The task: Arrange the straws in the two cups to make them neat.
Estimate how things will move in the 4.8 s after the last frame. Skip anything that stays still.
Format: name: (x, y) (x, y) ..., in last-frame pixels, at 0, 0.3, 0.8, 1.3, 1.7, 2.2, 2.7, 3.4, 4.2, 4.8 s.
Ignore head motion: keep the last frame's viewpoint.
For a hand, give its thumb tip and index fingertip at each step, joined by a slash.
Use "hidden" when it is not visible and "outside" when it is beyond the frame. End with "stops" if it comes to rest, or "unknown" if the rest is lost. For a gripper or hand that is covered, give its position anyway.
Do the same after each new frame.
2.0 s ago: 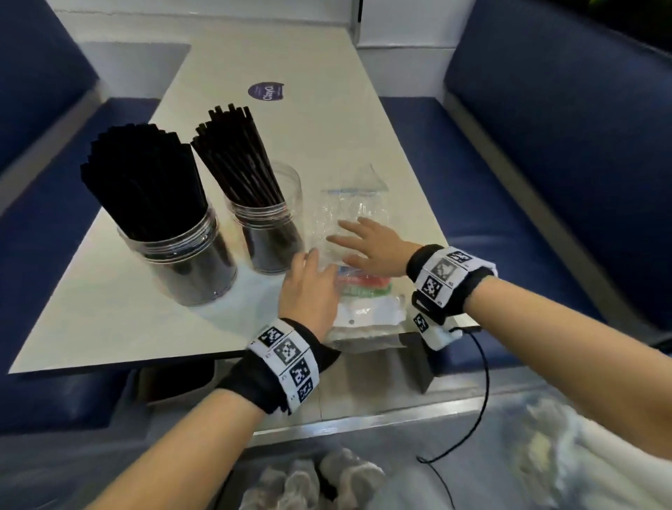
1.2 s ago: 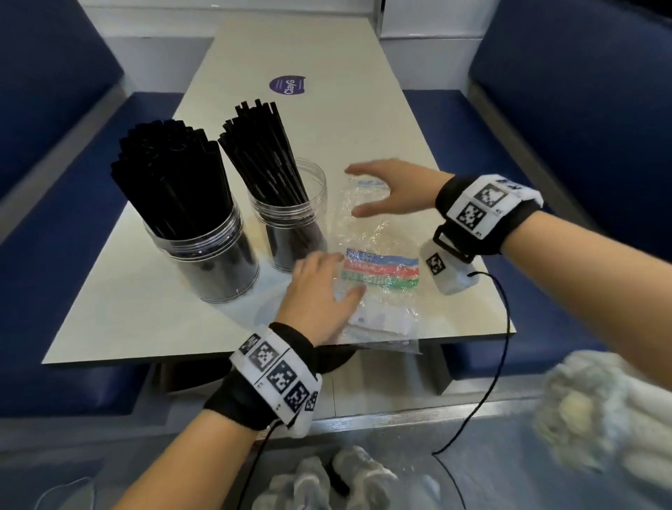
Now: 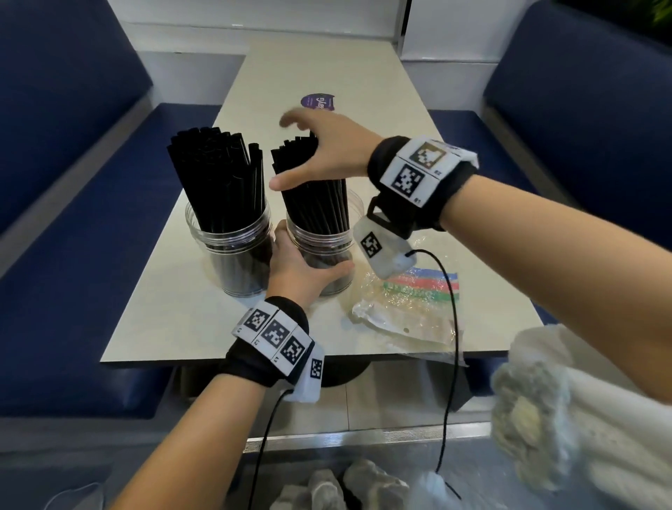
bundle of thin black straws: (317, 205) (314, 204) (336, 207) (332, 212) (332, 214) (333, 219) stops
right hand: (268, 185)/(280, 129) (270, 177)/(271, 160) (323, 150)/(314, 150) (321, 144)/(326, 150) (332, 141)/(337, 147) (334, 152)/(341, 153) (357, 148)/(352, 149) (355, 144)/(351, 151) (335, 140)/(334, 130) (343, 154)/(346, 149)

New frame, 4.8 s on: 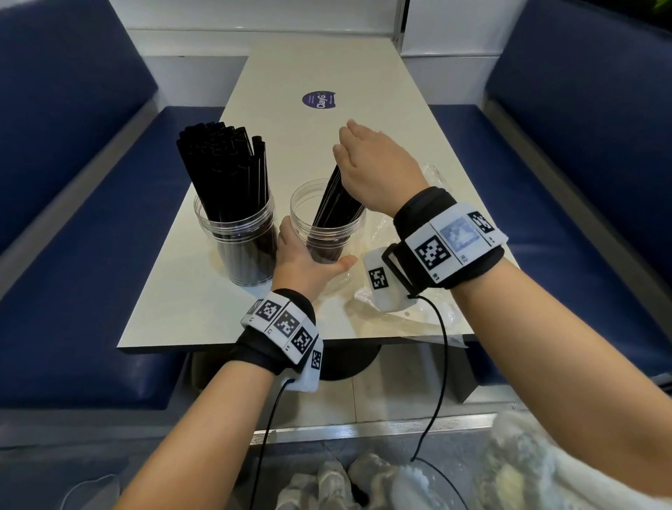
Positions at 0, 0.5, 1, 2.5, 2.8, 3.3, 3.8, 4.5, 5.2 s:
bundle of thin black straws: (337, 205) (336, 205) (335, 203) (337, 204) (312, 195) stops
bundle of thick black straws: (232, 197) (232, 197) (232, 197) (232, 197) (232, 197) (224, 198) (217, 222) (219, 219) (221, 217)
left hand: (350, 255)/(290, 217) (351, 256)/(291, 216) (350, 256)/(291, 218) (344, 259)/(286, 232) (275, 250)/(235, 253) (269, 237)/(208, 193) (218, 226)/(218, 220) (255, 251)/(192, 210) (240, 248)/(189, 210)
right hand: (341, 143)/(345, 139) (336, 140)/(342, 121) (324, 142)/(342, 148) (342, 124)/(342, 142) (313, 126)/(309, 101) (177, 173)/(207, 114) (133, 204)/(159, 138) (164, 181)/(179, 151) (167, 153)/(169, 151)

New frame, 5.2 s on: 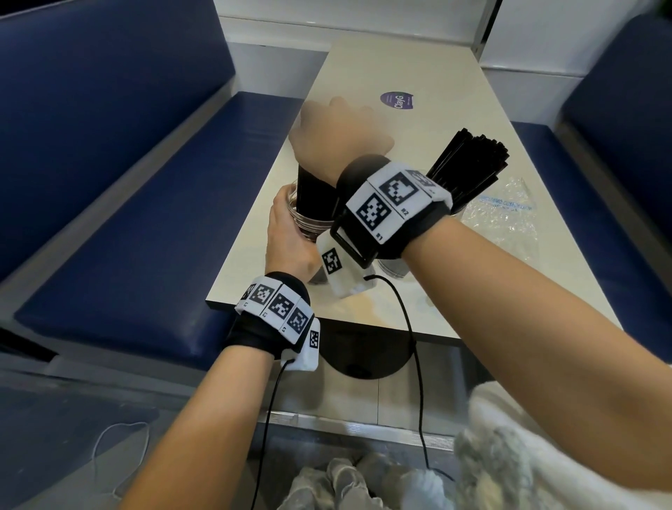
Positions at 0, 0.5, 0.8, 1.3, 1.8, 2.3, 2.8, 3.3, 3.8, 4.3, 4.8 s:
bundle of thick black straws: (316, 196) (320, 197) (324, 197) (327, 194) (321, 200) (318, 200) (334, 199) (335, 200) (336, 199) (336, 197) (337, 192)
left hand: (337, 226)/(293, 183) (340, 229)/(293, 184) (343, 233)/(293, 185) (350, 235)/(289, 182) (350, 232)/(294, 184) (347, 231)/(297, 184) (355, 240)/(302, 185) (358, 241)/(303, 184) (367, 235)/(311, 181) (373, 234)/(315, 179) (367, 235)/(315, 181)
right hand: (302, 125)/(297, 125) (312, 137)/(310, 131) (310, 136)/(312, 132) (302, 120)/(296, 127) (300, 133)/(298, 140) (306, 130)/(309, 130) (318, 122)/(321, 137) (313, 137)/(317, 134) (327, 134)/(326, 121) (327, 135)/(333, 119) (331, 132)/(328, 113)

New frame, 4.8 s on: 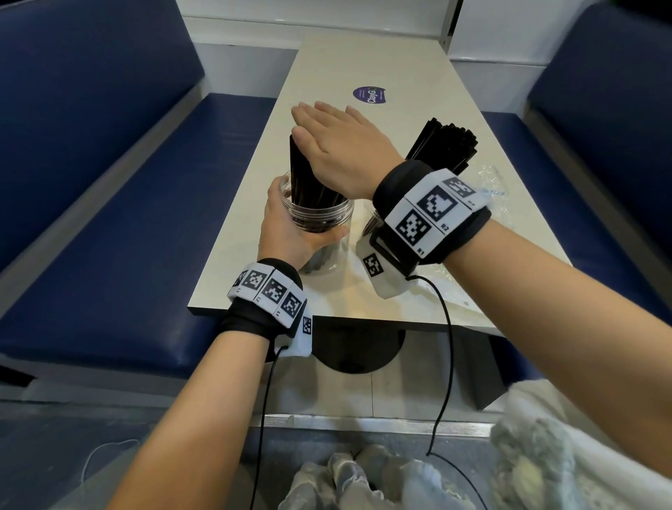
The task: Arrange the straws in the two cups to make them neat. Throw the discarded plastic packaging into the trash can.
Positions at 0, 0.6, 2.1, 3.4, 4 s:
bundle of thick black straws: (314, 188) (319, 180) (332, 174) stops
clear plastic packaging with colored stripes: (491, 205) (491, 205) (491, 205) (558, 258) (577, 285)
left hand: (346, 229)/(291, 178) (356, 224)/(297, 176) (357, 208)/(332, 175) (531, 294)/(495, 220) (486, 296)/(500, 231)
right hand: (301, 128)/(298, 108) (328, 124)/(323, 97) (541, 182)/(537, 161) (510, 254)/(508, 250) (505, 286)/(496, 257)

